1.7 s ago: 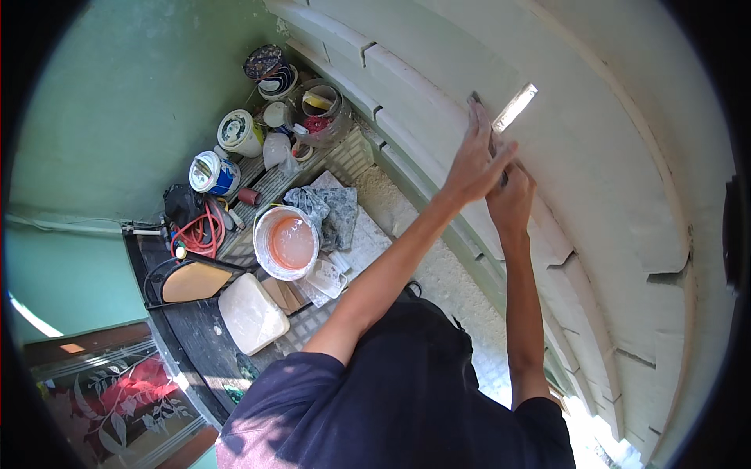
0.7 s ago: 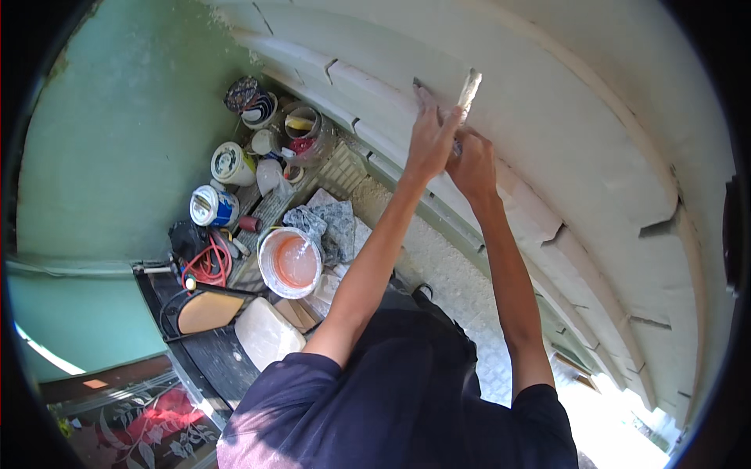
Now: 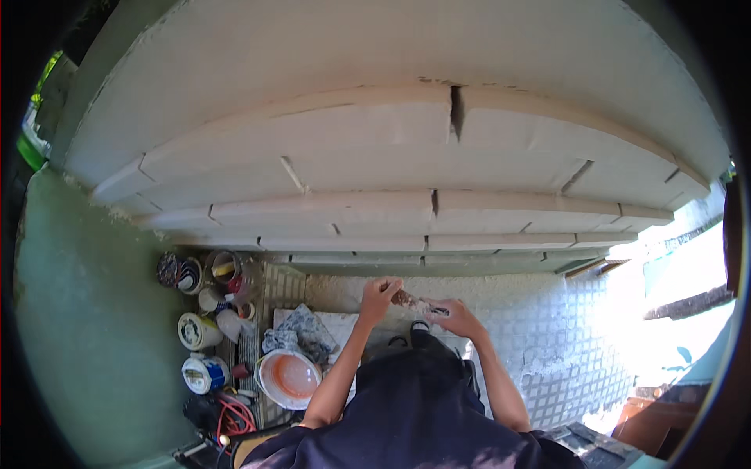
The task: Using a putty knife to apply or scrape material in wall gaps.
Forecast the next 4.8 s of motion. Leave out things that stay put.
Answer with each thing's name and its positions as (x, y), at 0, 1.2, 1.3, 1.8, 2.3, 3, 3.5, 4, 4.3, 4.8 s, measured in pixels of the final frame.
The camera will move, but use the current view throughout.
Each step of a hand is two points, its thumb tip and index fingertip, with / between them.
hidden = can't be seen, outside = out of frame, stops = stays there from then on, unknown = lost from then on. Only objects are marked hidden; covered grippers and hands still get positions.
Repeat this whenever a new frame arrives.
narrow putty knife with dark handle: (419, 305) (488, 416) (494, 415) (513, 402) (555, 372) (619, 278) (652, 248) (656, 221) (658, 218) (661, 213)
left hand: (399, 281)/(398, 293) (409, 327)/(400, 327) (435, 313)/(425, 315) (478, 310)/(467, 308) (526, 291)/(517, 291) (599, 279)/(592, 279) (656, 256)/(650, 236) (659, 228)/(652, 213) (660, 224)/(654, 210) (666, 219)/(658, 207)
right hand: (427, 319)/(424, 297) (480, 414)/(477, 420) (489, 417)/(486, 419) (520, 395)/(521, 397) (558, 366)/(558, 369) (618, 287)/(618, 275) (652, 260)/(651, 243) (657, 229)/(655, 211) (656, 226)/(656, 207) (660, 221)/(657, 202)

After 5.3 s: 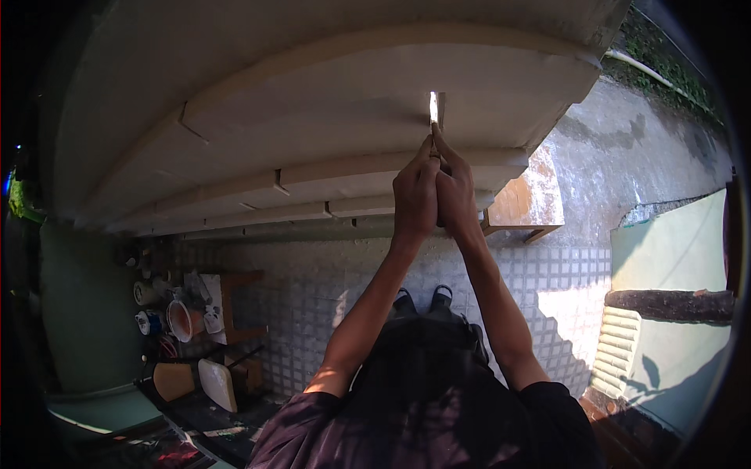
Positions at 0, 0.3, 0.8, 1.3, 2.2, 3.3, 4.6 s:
narrow putty knife with dark handle: (435, 149) (436, 160) (433, 159) (434, 155) (434, 157) (431, 165) (383, 263)
left hand: (430, 162)/(431, 137) (435, 174)/(431, 155) (427, 172)/(424, 149) (425, 176)/(425, 149) (429, 172)/(424, 144) (428, 182)/(425, 159) (380, 280)/(377, 270)
right hand: (430, 165)/(435, 129) (437, 181)/(436, 144) (430, 176)/(434, 141) (428, 174)/(434, 136) (431, 179)/(432, 139) (430, 190)/(432, 149) (394, 282)/(382, 260)

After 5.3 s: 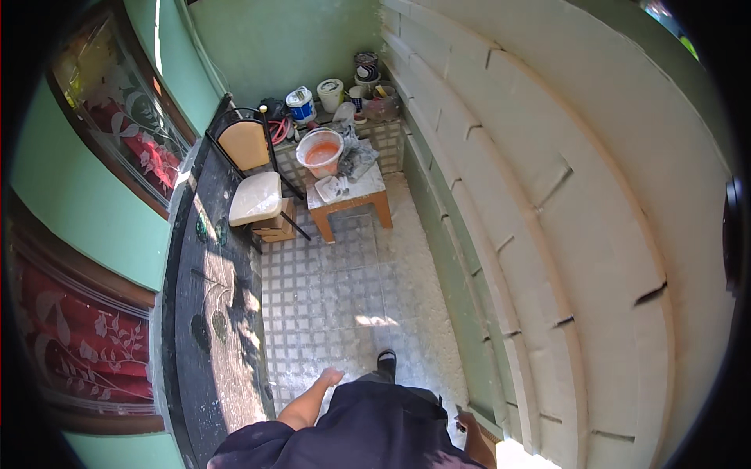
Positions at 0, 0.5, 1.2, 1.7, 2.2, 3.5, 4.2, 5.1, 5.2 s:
narrow putty knife with dark handle: (460, 419) (455, 324) (445, 276) (433, 236) (425, 166) (440, 74) (439, 76) (438, 78) (444, 79)
left hand: (345, 372)/(337, 377) (356, 335)/(354, 340) (346, 287)/(348, 293) (332, 264)/(333, 273) (354, 190)/(354, 195) (441, 72)/(439, 70) (441, 73)/(439, 72) (443, 76)/(438, 72) (450, 82)/(444, 70)
right hand: (451, 419)/(452, 416) (449, 328)/(454, 323) (439, 279)/(444, 285) (427, 237)/(432, 244) (424, 172)/(426, 166) (438, 83)/(443, 77) (437, 82)/(443, 78) (432, 87)/(438, 84) (439, 90)/(445, 86)

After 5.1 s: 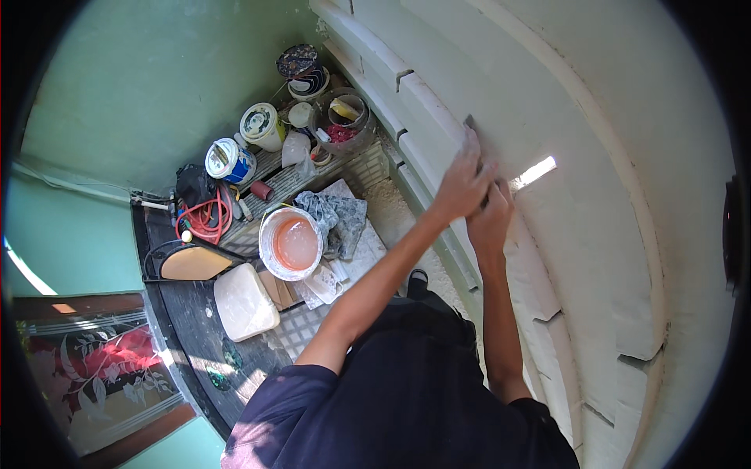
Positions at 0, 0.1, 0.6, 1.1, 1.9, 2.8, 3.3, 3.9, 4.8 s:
narrow putty knife with dark handle: (478, 161) (500, 185) (541, 201) (546, 203) (548, 209) (541, 188) (544, 194) (534, 213) (509, 203)
left hand: (492, 166)/(470, 133) (515, 204)/(497, 157) (557, 225)/(540, 169) (560, 226)/(541, 169) (563, 233)/(546, 173) (554, 213)/(535, 156) (555, 222)/(537, 163) (547, 240)/(531, 183) (522, 228)/(503, 174)
right hand: (470, 192)/(479, 176) (491, 219)/(500, 201) (542, 231)/(552, 207) (544, 235)/(556, 213) (544, 238)/(553, 220) (541, 216)/(550, 194) (547, 223)/(554, 200) (532, 243)/(539, 224) (510, 232)/(514, 216)

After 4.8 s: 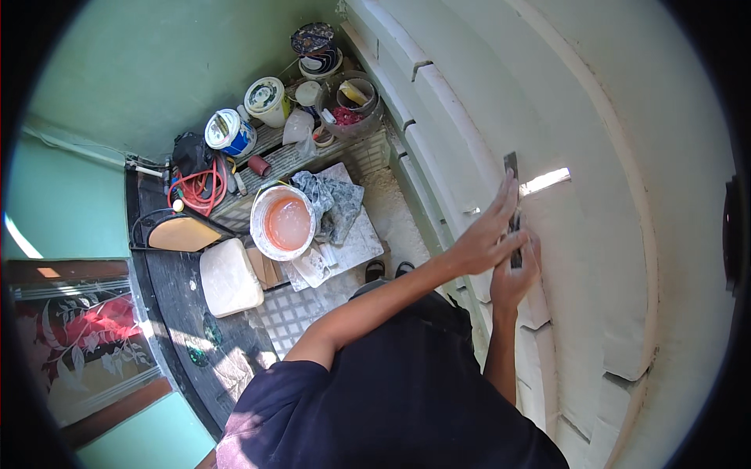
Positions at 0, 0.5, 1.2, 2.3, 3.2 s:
narrow putty knife with dark handle: (514, 210) (506, 180) (516, 219) (484, 157) (468, 128)
left hand: (525, 237)/(511, 180) (519, 201)/(500, 153) (526, 249)/(516, 194) (502, 170)/(479, 135) (484, 131)/(462, 113)
right hand: (511, 239)/(517, 223) (505, 206)/(512, 189) (511, 246)/(524, 226) (478, 186)/(491, 163) (466, 154)/(473, 139)

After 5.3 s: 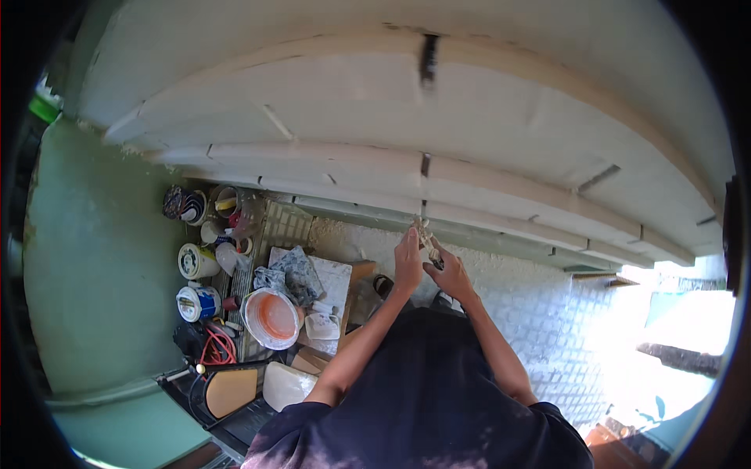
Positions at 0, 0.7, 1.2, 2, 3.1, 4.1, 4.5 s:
narrow putty knife with dark handle: (428, 242) (523, 248) (559, 236) (555, 221) (580, 197) (568, 210) (556, 229)
left hand: (414, 234)/(420, 225) (527, 249)/(522, 228) (559, 247)/(556, 217) (557, 216)/(551, 195) (581, 196)/(579, 176) (567, 206)/(566, 190) (557, 227)/(553, 209)
right hand: (424, 268)/(433, 239) (514, 267)/(529, 239) (552, 247)/(566, 216) (550, 220)/(561, 189) (576, 201)/(581, 169) (561, 209)/(562, 186) (552, 232)/(557, 204)

